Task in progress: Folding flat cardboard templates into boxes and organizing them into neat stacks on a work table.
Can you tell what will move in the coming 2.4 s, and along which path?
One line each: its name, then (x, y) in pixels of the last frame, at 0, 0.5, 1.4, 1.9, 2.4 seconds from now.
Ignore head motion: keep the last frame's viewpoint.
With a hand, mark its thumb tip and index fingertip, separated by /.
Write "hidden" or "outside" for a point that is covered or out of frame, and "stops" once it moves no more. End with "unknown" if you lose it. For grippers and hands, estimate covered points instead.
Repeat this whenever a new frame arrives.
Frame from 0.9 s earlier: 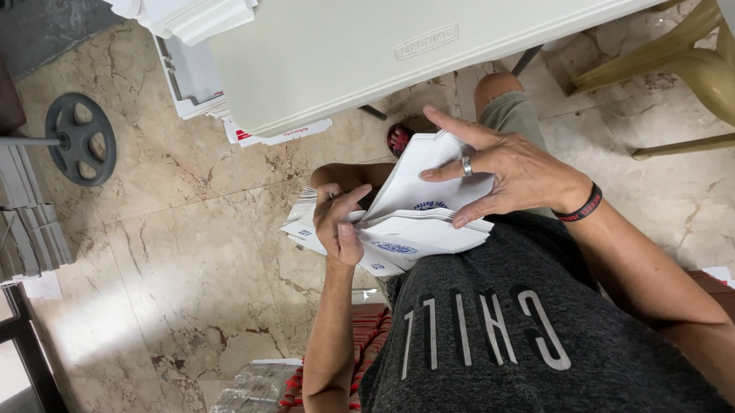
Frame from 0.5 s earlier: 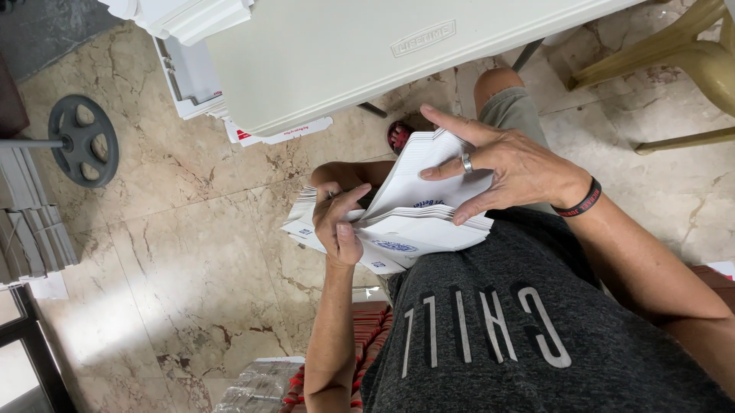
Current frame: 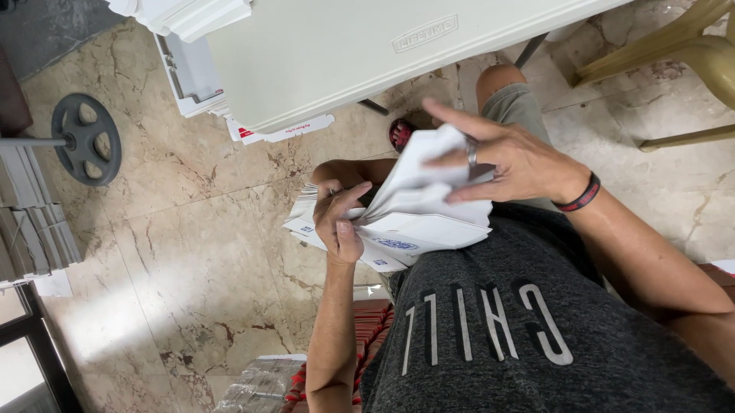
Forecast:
right hand: (452, 204)/(430, 166) (455, 230)/(424, 188) (449, 189)/(421, 189) (454, 224)/(425, 189) (441, 196)/(416, 196)

